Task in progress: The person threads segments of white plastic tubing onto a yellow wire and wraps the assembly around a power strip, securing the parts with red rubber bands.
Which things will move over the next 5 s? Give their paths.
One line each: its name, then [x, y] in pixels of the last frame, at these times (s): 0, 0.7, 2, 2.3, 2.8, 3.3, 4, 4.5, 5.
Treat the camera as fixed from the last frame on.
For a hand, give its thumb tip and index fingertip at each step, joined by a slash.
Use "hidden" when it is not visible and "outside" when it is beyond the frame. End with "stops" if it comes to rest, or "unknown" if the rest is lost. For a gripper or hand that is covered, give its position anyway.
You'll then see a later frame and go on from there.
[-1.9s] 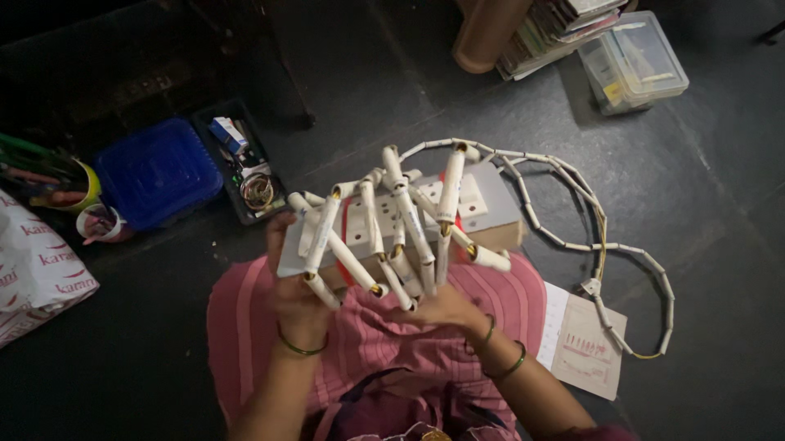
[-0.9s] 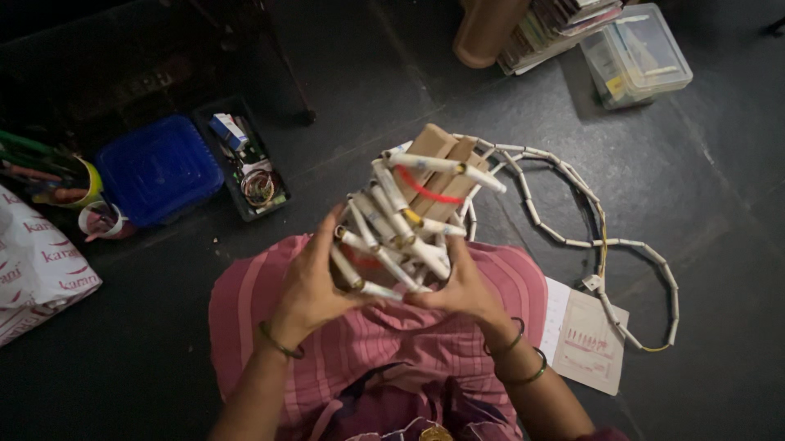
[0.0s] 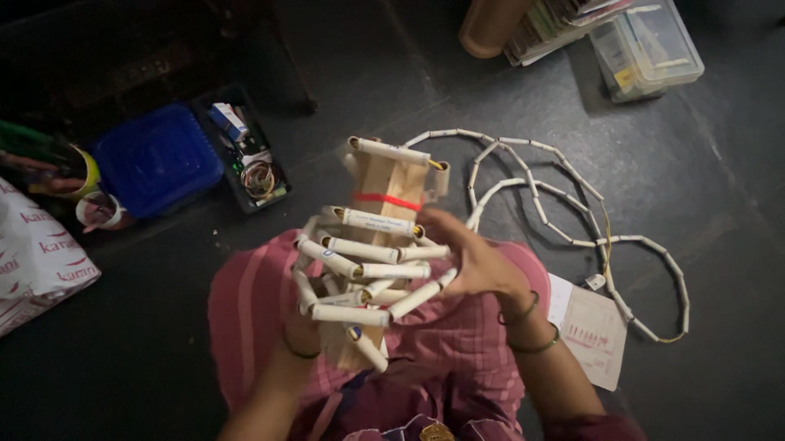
power strip with white tube-covered cord: [374, 251] [383, 246] [384, 269] [395, 288] [400, 259] [384, 268] [445, 192] [444, 204] [511, 167]
left hand: [328, 304]/[340, 243] [355, 314]/[372, 251] [335, 323]/[373, 261] [354, 308]/[377, 242] [362, 279]/[356, 214] [348, 275]/[354, 204] [378, 260]/[384, 236] [447, 302]/[455, 270] [391, 319]/[396, 312]
right hand: [435, 297]/[416, 217] [427, 289]/[443, 200] [496, 217]/[464, 177] [465, 249]/[427, 197] [458, 278]/[471, 178] [441, 291]/[441, 226] [502, 232]/[504, 214] [465, 236]/[500, 214] [557, 210]/[547, 198]

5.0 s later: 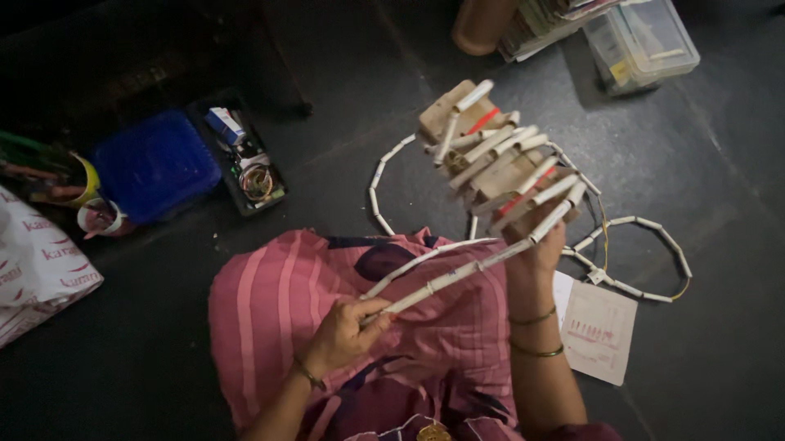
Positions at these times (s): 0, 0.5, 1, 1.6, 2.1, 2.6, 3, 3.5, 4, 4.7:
power strip with white tube-covered cord: [500, 162] [488, 173] [451, 276] [508, 236] [552, 135] [542, 162] [528, 272] [511, 261] [613, 179] [573, 219]
left hand: [388, 314]/[393, 308] [352, 299]/[356, 297] [369, 254]/[369, 244] [410, 204]/[413, 194] [504, 265]/[515, 247] [430, 273]/[431, 262] [423, 236]/[423, 227] [422, 191]/[424, 184] [487, 214]/[496, 179] [472, 243]/[460, 241]
right hand: [547, 202]/[537, 192] [545, 212]/[537, 203] [548, 275]/[518, 220] [535, 275]/[510, 240] [555, 195]/[597, 178] [607, 220]/[613, 193] [649, 256]/[630, 232] [543, 301]/[550, 245] [607, 242]/[660, 232] [663, 271]/[646, 233]

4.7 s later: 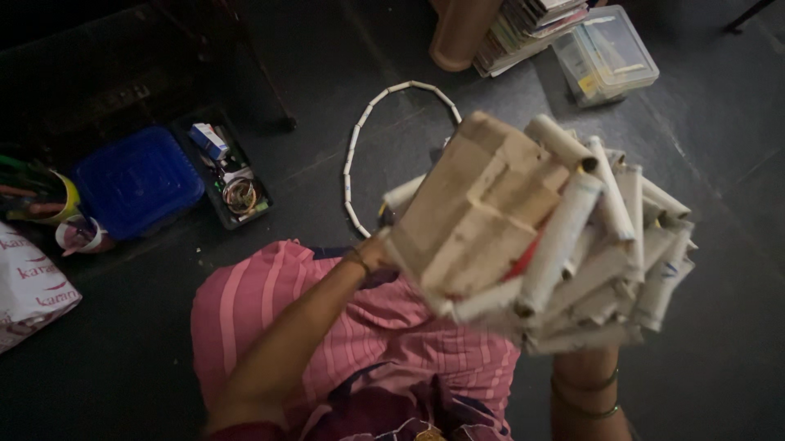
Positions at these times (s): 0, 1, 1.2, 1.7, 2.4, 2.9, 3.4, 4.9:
power strip with white tube-covered cord: [540, 227] [519, 235] [537, 210] [551, 199] [466, 318] [512, 204] [485, 183] [505, 178]
left hand: [447, 252]/[436, 251] [413, 192]/[417, 180] [451, 212]/[453, 207] [446, 285]/[449, 273] [396, 195]/[391, 191] [423, 227]/[399, 219] [447, 305]/[456, 296] [432, 262]/[431, 250]
right hand: [622, 273]/[606, 238] [526, 277]/[560, 245] [563, 267]/[595, 246] [609, 259]/[596, 221] [553, 321]/[523, 278] [527, 232]/[560, 204] [531, 216]/[544, 202] [540, 210]/[559, 197]

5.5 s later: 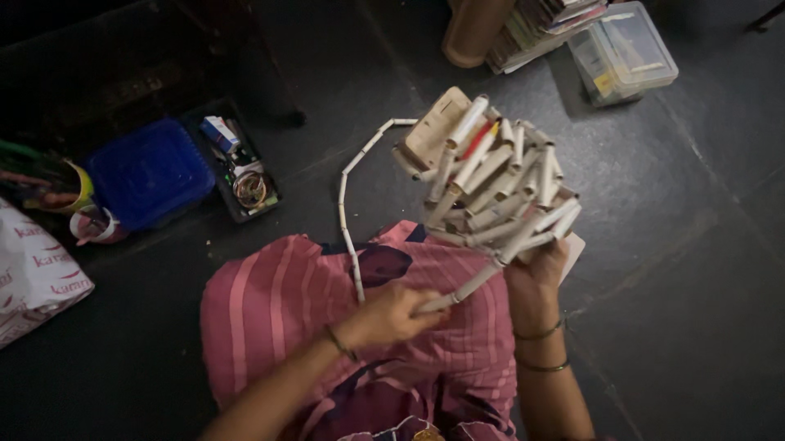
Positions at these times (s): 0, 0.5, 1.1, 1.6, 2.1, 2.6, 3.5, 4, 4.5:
power strip with white tube-covered cord: [493, 175] [474, 312] [499, 209] [485, 194] [489, 306] [458, 257] [474, 172] [489, 236] [389, 329]
left hand: [441, 314]/[442, 303] [373, 221]/[358, 215] [394, 227]/[377, 221] [420, 309]/[426, 304] [374, 290]/[380, 285] [378, 201]/[373, 202] [423, 260]/[430, 227] [393, 312]/[396, 298] [358, 260]/[359, 247]
right hand: [555, 225]/[542, 204] [568, 292]/[541, 264] [525, 228]/[541, 208] [557, 221]/[551, 200] [565, 272]/[541, 243] [509, 269]/[509, 232] [534, 212]/[527, 194] [500, 243]/[475, 220] [464, 380]/[426, 339]

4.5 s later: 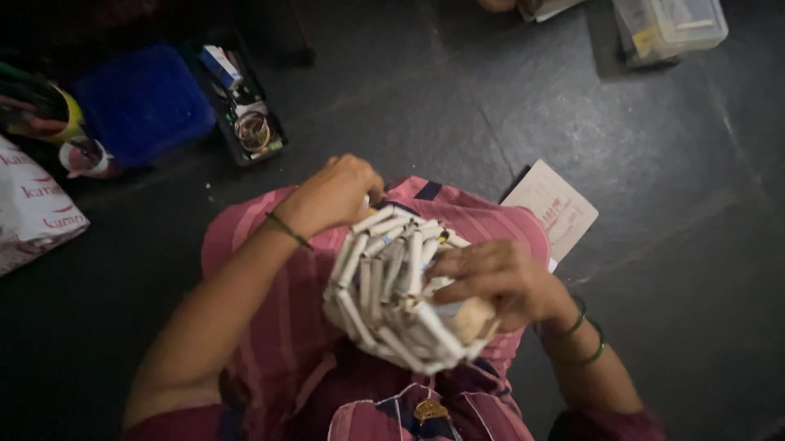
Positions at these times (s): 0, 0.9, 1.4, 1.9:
power strip with white tube-covered cord: [405, 288] [421, 269] [420, 264] [400, 271]
left hand: [376, 213]/[378, 199] [409, 266]/[418, 254] [417, 258]/[417, 242] [424, 249]/[416, 225]
right hand: [481, 349]/[445, 304] [481, 300]/[469, 295] [406, 310]/[443, 250] [413, 311]/[453, 251]

